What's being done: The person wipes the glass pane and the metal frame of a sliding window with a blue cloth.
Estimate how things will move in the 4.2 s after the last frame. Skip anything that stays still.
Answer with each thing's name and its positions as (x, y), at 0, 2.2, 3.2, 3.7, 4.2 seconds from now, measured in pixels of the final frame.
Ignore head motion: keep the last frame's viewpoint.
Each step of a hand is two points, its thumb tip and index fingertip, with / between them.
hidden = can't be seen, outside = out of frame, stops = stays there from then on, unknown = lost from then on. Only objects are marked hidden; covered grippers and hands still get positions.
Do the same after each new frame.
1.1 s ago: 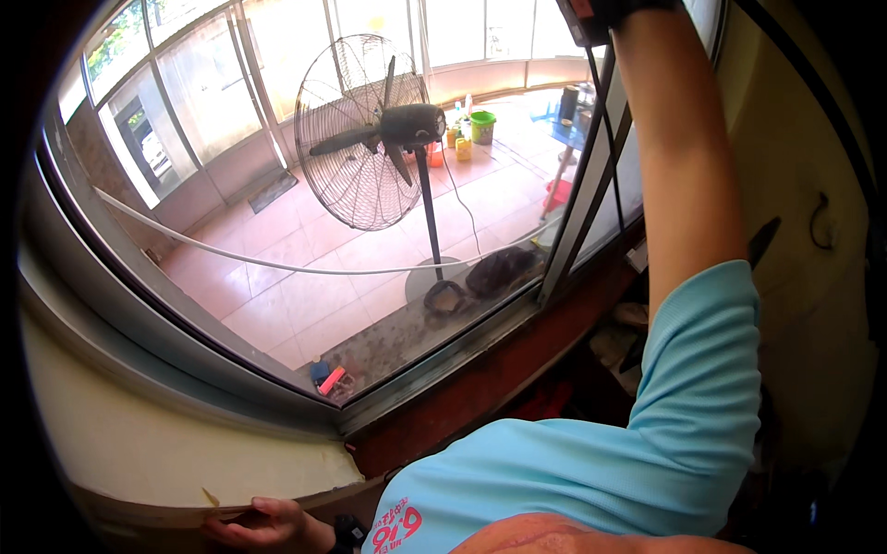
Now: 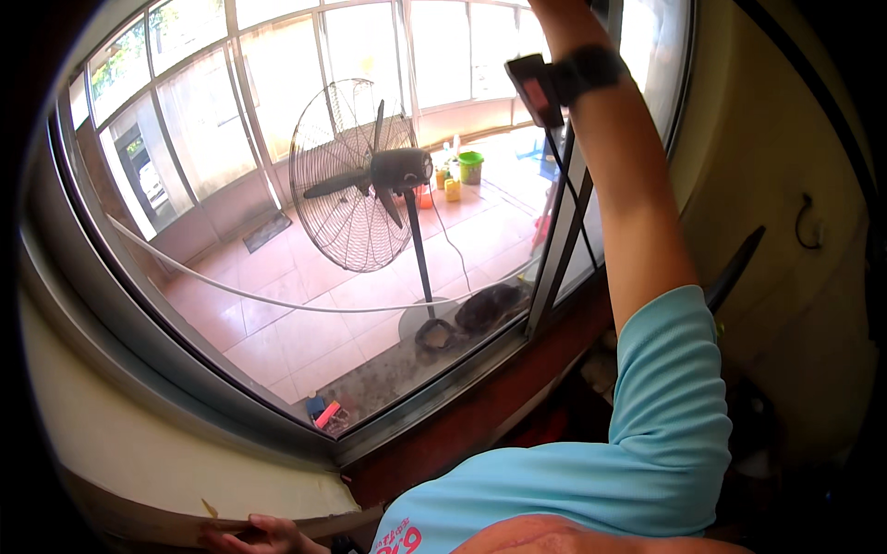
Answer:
dark blue cloth: hidden outside hidden (205, 91) hidden
left hand: (250, 524)/(220, 538) (257, 529)/(232, 532) (270, 506)/(255, 511) (277, 504)/(262, 506) (274, 509)/(263, 511)

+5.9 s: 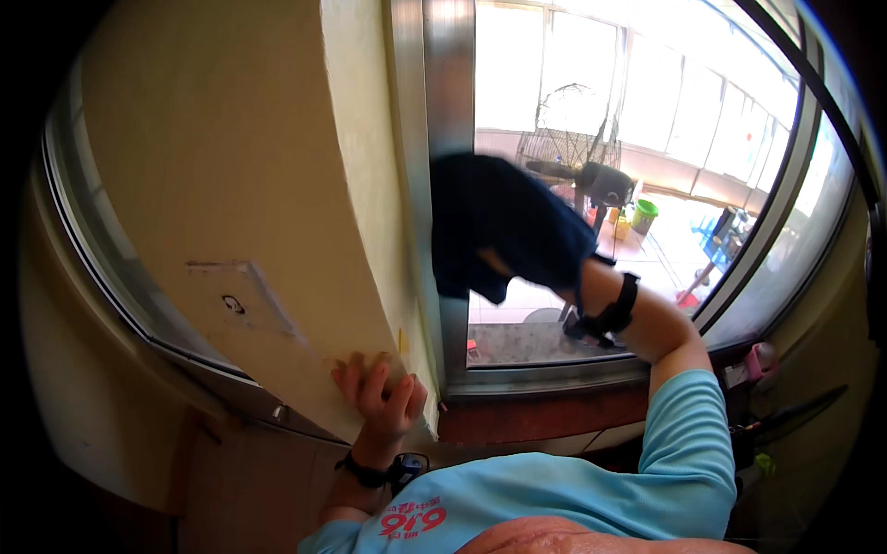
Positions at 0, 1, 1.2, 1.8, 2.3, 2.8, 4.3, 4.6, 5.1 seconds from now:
dark blue cloth: (502, 222) (487, 275) (488, 139) (495, 85) (491, 98) (482, 64) (450, 136) (498, 226) (580, 196)
right hand: (466, 211)/(452, 226) (460, 259)/(448, 270) (475, 122)/(466, 113) (448, 79)/(446, 51) (441, 83)/(438, 48) (441, 69)/(435, 45) (447, 75)/(444, 62) (528, 180)/(522, 155) (583, 167)/(584, 146)

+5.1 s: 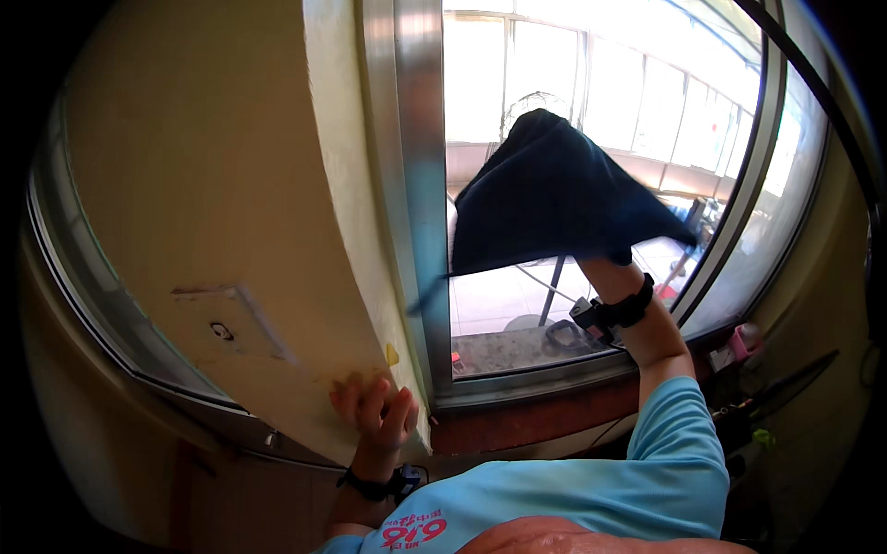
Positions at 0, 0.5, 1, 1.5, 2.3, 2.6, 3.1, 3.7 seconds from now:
dark blue cloth: (552, 197) (576, 221) (600, 272) (600, 263) (549, 112) (521, 56) (523, 207) outside
left hand: (404, 398)/(407, 393) (396, 404)/(399, 398) (394, 400)/(398, 395) (378, 397)/(362, 382) (414, 407)/(400, 385) (410, 402)/(397, 387) (414, 393)/(417, 386) (397, 399)/(402, 388)
right hand: (553, 169)/(552, 149) (552, 214)/(556, 185) (574, 259)/(587, 223) (548, 270)/(581, 227) outside (487, 101)/(496, 73) (496, 197)/(504, 155) outside

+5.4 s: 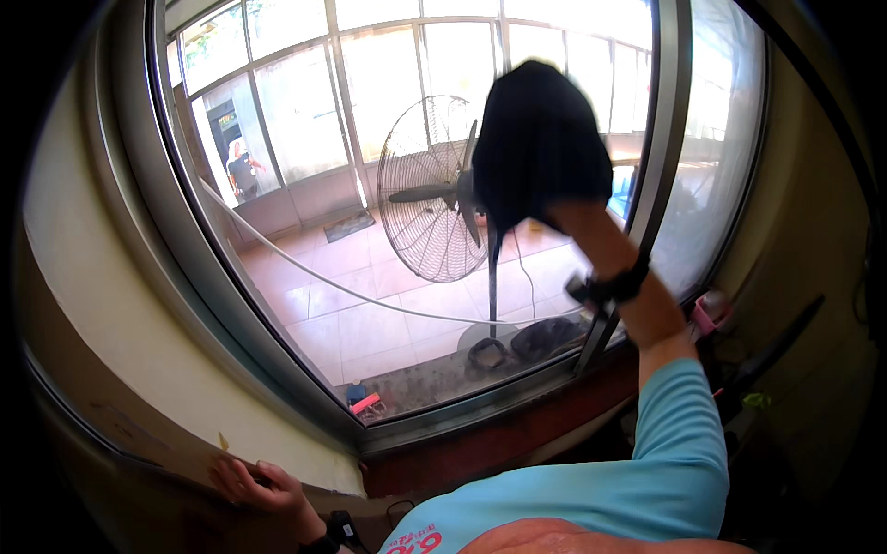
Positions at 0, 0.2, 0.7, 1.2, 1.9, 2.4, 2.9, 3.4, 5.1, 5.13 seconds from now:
dark blue cloth: (541, 145) hidden hidden hidden (389, 345) (337, 329) (392, 401) (337, 319) (505, 347) (515, 342)
left hand: (256, 470)/(230, 461) (257, 468)/(229, 463) (257, 466)/(227, 461) (255, 465)/(223, 464) (231, 520)/(203, 521) (216, 530)/(189, 529) (209, 520)/(182, 516) (213, 518)/(189, 516) (257, 463)/(221, 461) (256, 463)/(221, 461)

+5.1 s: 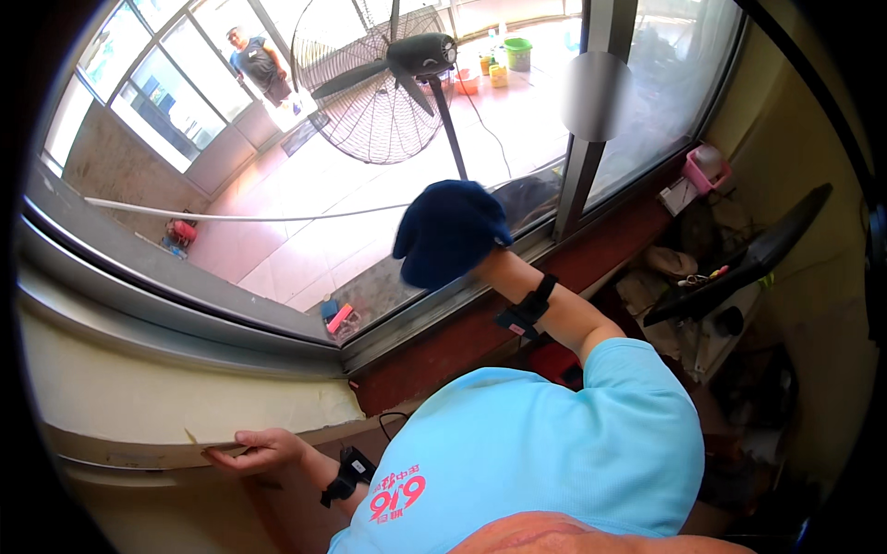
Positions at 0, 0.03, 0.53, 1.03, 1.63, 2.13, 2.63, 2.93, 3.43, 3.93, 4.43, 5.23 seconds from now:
dark blue cloth: (449, 233) (459, 225) (521, 64) (540, 148) (525, 139) (389, 285) (524, 212) (501, 200) (514, 186) (532, 216) (605, 209) (655, 56)
right hand: (424, 227)/(419, 216) (434, 223)/(429, 211) (488, 83)/(491, 45) (483, 163)/(493, 137) (470, 192)/(475, 173) (364, 249)/(353, 262) (493, 202)/(498, 188) (450, 212)/(458, 190) (478, 185)/(483, 177) (516, 210)/(527, 195) (574, 194)/(581, 190) outside

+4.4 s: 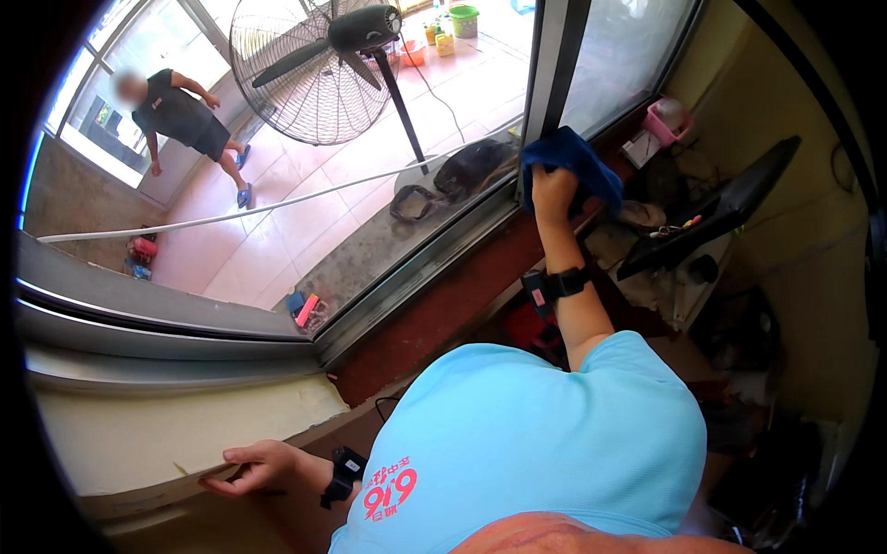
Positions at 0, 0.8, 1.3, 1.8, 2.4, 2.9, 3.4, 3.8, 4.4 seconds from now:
dark blue cloth: (568, 166) (615, 10) (611, 9) (607, 8) (550, 187) (546, 198) (547, 194) (543, 193) (552, 196)
right hand: (535, 154)/(542, 149) outside outside (566, 1)/(578, 0) (522, 182)/(544, 163) (524, 188)/(537, 179) (521, 184)/(535, 176) (519, 180)/(534, 172) (524, 194)/(540, 181)

